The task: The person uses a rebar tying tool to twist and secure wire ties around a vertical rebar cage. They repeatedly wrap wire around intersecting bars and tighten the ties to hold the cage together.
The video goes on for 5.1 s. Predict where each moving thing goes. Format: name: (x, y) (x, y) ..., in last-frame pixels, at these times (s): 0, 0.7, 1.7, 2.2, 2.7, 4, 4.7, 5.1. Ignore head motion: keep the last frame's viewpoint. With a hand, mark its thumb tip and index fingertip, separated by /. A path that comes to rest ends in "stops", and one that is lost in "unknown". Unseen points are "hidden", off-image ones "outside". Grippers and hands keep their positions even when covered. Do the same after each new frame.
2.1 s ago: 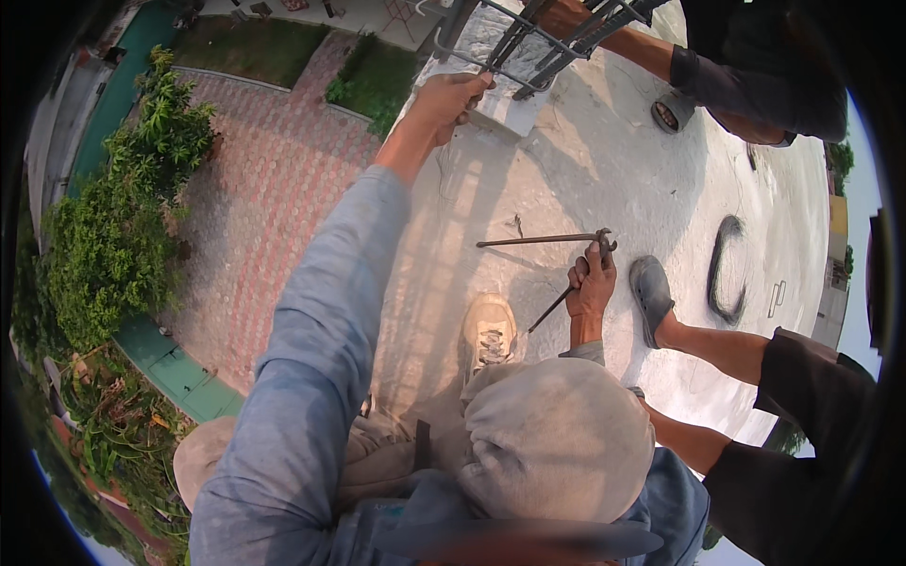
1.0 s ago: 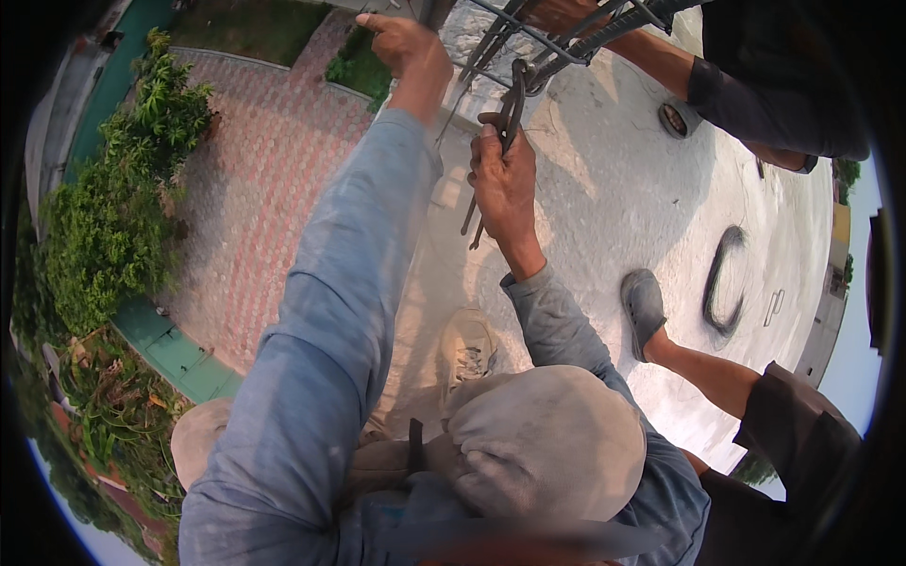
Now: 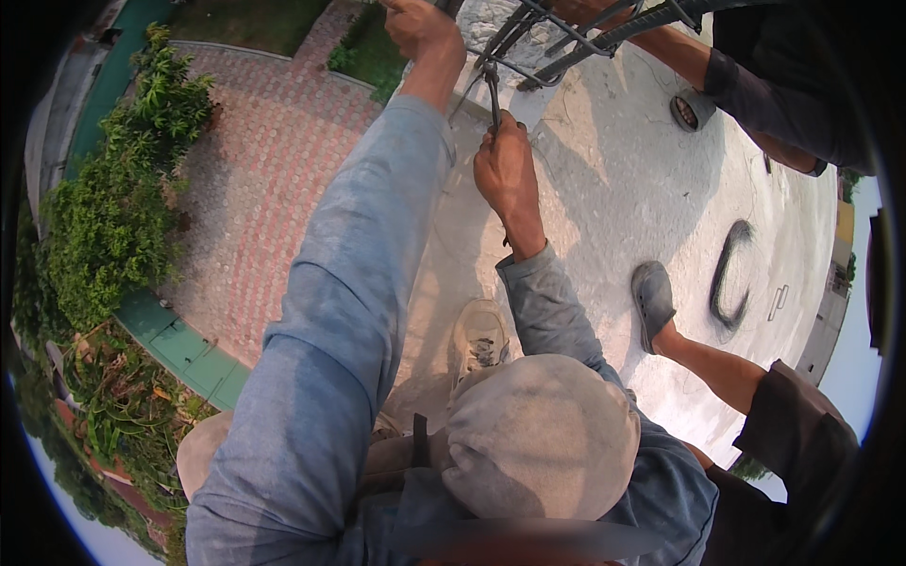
long steel tying pincers: (497, 139) (464, 154) (467, 158) (476, 165) (484, 176) (483, 168) stops
length of thin tie wire: (454, 116) (448, 136) hidden hidden hidden hidden hidden hidden
left hand: outside/(417, 18) (470, 34)/(460, 65) (495, 90)/(481, 101) (510, 96)/(503, 107) (512, 91)/(505, 105) (513, 87)/(511, 118) (505, 91)/(494, 123) (505, 92)/(499, 125)
right hand: (492, 136)/(492, 132) (481, 129)/(464, 131) (461, 186)/(448, 184) (480, 223)/(457, 209) (498, 250)/(485, 249) (508, 201)/(464, 220) (465, 201)/(480, 202) (476, 204)/(490, 188)

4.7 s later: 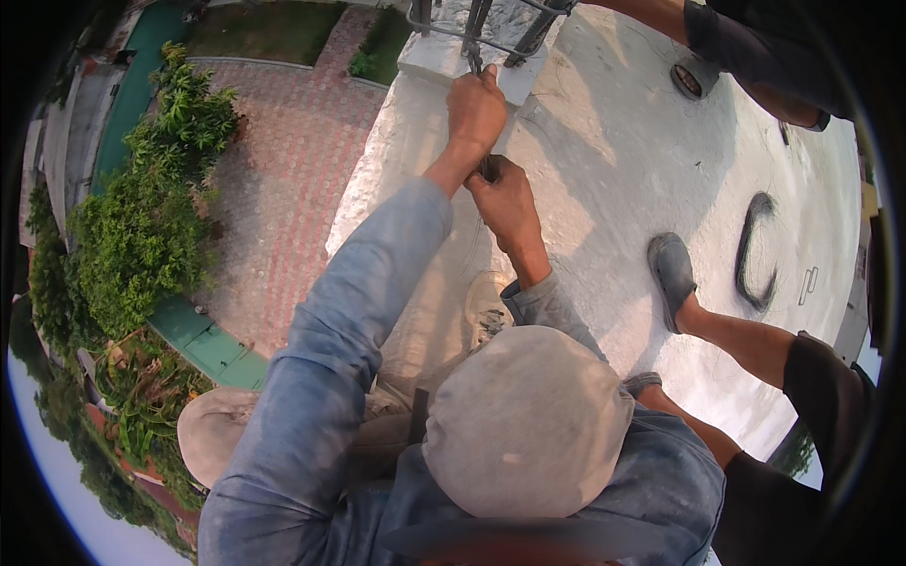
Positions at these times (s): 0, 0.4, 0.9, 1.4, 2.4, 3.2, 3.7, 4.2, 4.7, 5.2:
long steel tying pincers: (481, 137) (484, 136) (486, 133) (474, 136) (459, 126) (410, 113) (429, 122) (385, 72) (453, 117) (441, 123)
left hand: (494, 69)/(490, 100) (494, 69)/(495, 102) (496, 68)/(489, 96) (504, 67)/(502, 92) (509, 62)/(489, 80) (471, 78)/(441, 94) (472, 76)/(448, 79) (444, 55)/(431, 50) (494, 72)/(480, 91) (478, 80)/(459, 99)
right hand: (465, 172)/(482, 174) (475, 174)/(490, 160) (474, 159)/(486, 160) (481, 142)/(461, 163) (466, 116)/(429, 141) (403, 124)/(396, 121) (397, 127)/(402, 128) (333, 81)/(327, 72) (444, 136)/(433, 130) (440, 135)/(419, 140)

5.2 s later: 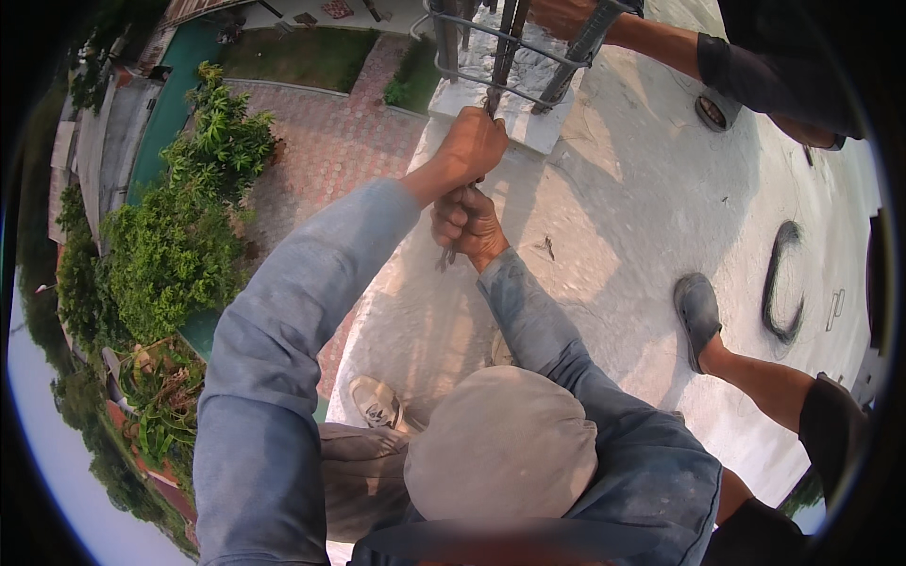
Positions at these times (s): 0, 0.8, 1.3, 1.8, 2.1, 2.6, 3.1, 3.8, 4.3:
long steel tying pincers: (470, 173) (462, 174) (474, 168) (481, 171) (466, 170) (415, 137) (455, 166) (461, 169) (453, 170)
left hand: (506, 127)/(489, 146) (503, 140)/(471, 131) (509, 144)/(475, 139) (526, 142)/(500, 149) (506, 143)/(484, 148) (452, 128)/(441, 116) (511, 134)/(496, 151) (507, 124)/(489, 145) (502, 129)/(471, 129)
right hand: (469, 188)/(449, 192) (454, 183)/(445, 198) (454, 194)/(441, 182) (466, 191)/(456, 193) (435, 195)/(431, 198) (392, 136)/(377, 127) (434, 185)/(426, 186) (432, 199)/(432, 204) (441, 195)/(425, 196)

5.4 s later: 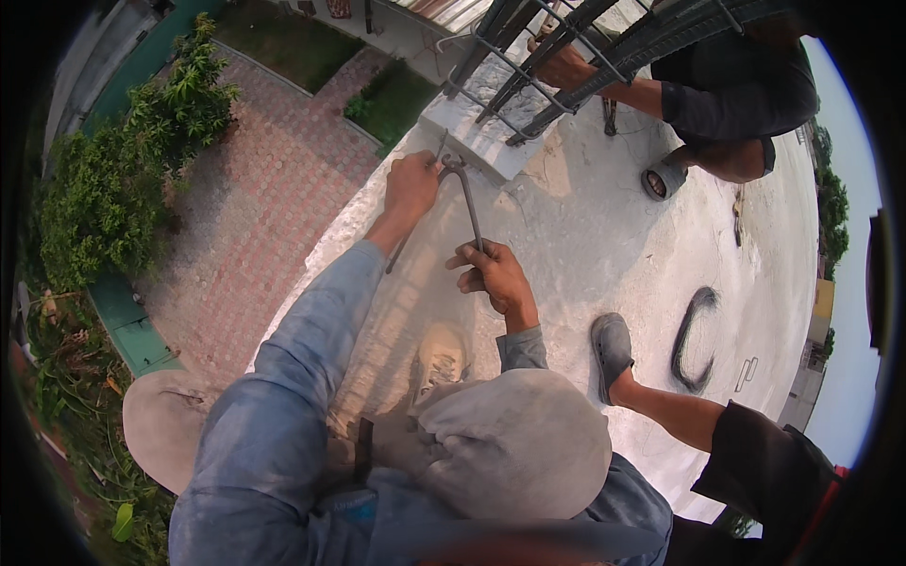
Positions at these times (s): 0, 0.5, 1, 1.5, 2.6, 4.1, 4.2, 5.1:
long steel tying pincers: (444, 205) (506, 271) (526, 265) stops
length of thin tie wire: (437, 156) (489, 208) (476, 194) (458, 187) (520, 320) (529, 311) stops
open steel stirrup with hooked end: (450, 38) (450, 38) (450, 38) (450, 38) (497, 36) (483, 44) (482, 43) (471, 37)
left hand: (435, 157)/(430, 160) (478, 161)/(490, 166) (465, 154)/(453, 144) (373, 92)/(352, 96) (496, 34)/(495, 51) (478, 32)/(478, 46) (475, 32)/(476, 45) (455, 48)/(456, 55)
right hand: (472, 249)/(462, 255) (508, 233)/(499, 224) (471, 223)/(450, 225) (464, 217)/(445, 225) (529, 341)/(523, 347) (535, 335)/(529, 341) stops

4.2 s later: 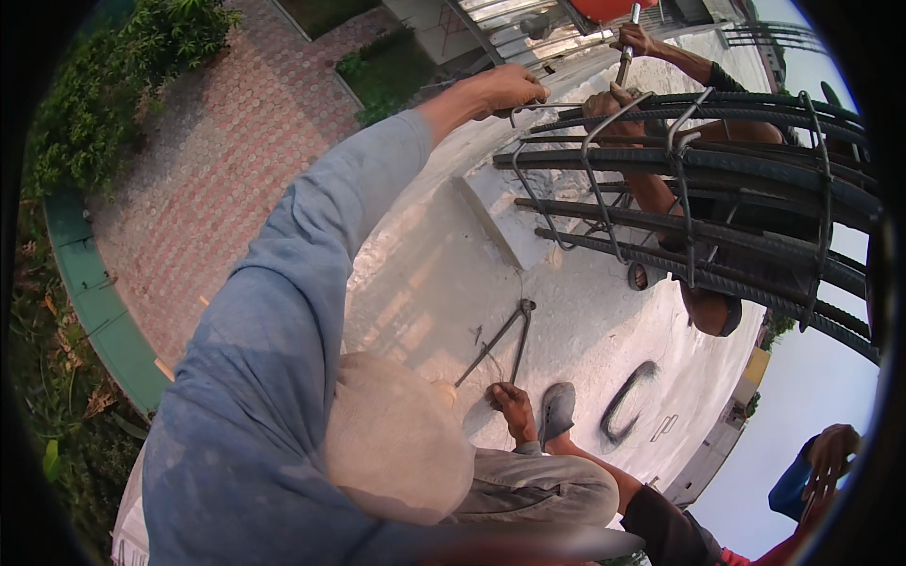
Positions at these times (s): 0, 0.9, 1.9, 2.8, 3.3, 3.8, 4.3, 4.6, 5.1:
length of thin tie wire: (497, 368) (497, 365) (498, 364) (499, 366) (479, 367) (470, 370) (490, 389) stops
open steel stirrup with hooked end: (552, 105) (548, 100) (552, 99) (578, 100) (554, 99) (558, 98) (562, 98) (572, 102) (575, 97)
left hand: (551, 90)/(542, 100) (524, 102)/(519, 106) (529, 103)/(522, 101) (560, 98)/(569, 91) (535, 89)/(539, 97) (535, 80)/(530, 86) (537, 102)/(530, 94) (547, 104)/(544, 101) (544, 89)/(544, 93)
right hand: (496, 386)/(488, 389) (496, 383)/(488, 383) (496, 383)/(489, 384) (496, 384)/(489, 385) (486, 379)/(488, 377) (481, 389)/(489, 375) (727, 327)/(739, 298) (797, 291)/(781, 277) (798, 297)/(779, 295)

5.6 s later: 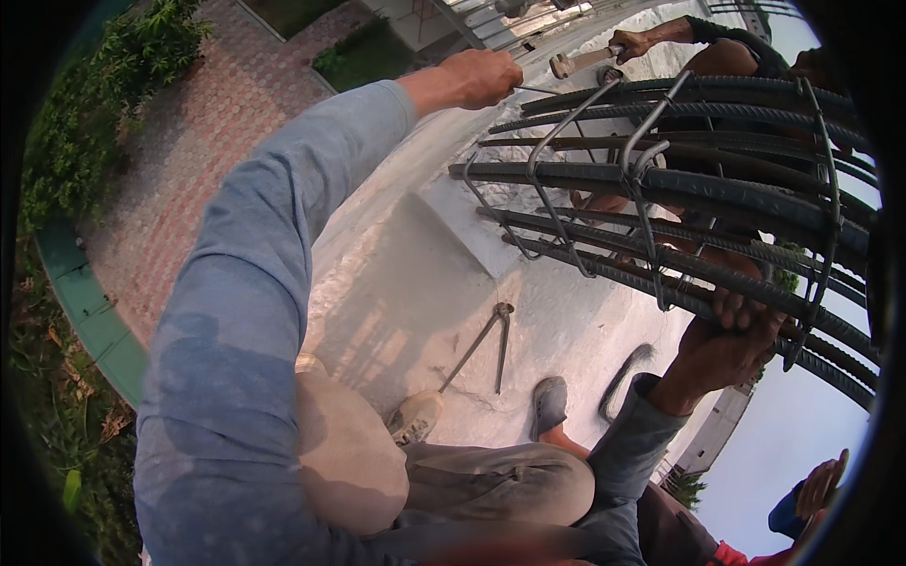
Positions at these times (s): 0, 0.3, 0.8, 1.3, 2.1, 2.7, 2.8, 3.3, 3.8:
right hand: (780, 312)/(760, 300) (779, 319)/(766, 282) (780, 315)/(759, 313) (782, 312)/(760, 310) (779, 325)/(769, 291) (781, 332)/(767, 315) (783, 333)/(767, 318) (785, 330)/(765, 320) (783, 330)/(766, 331)

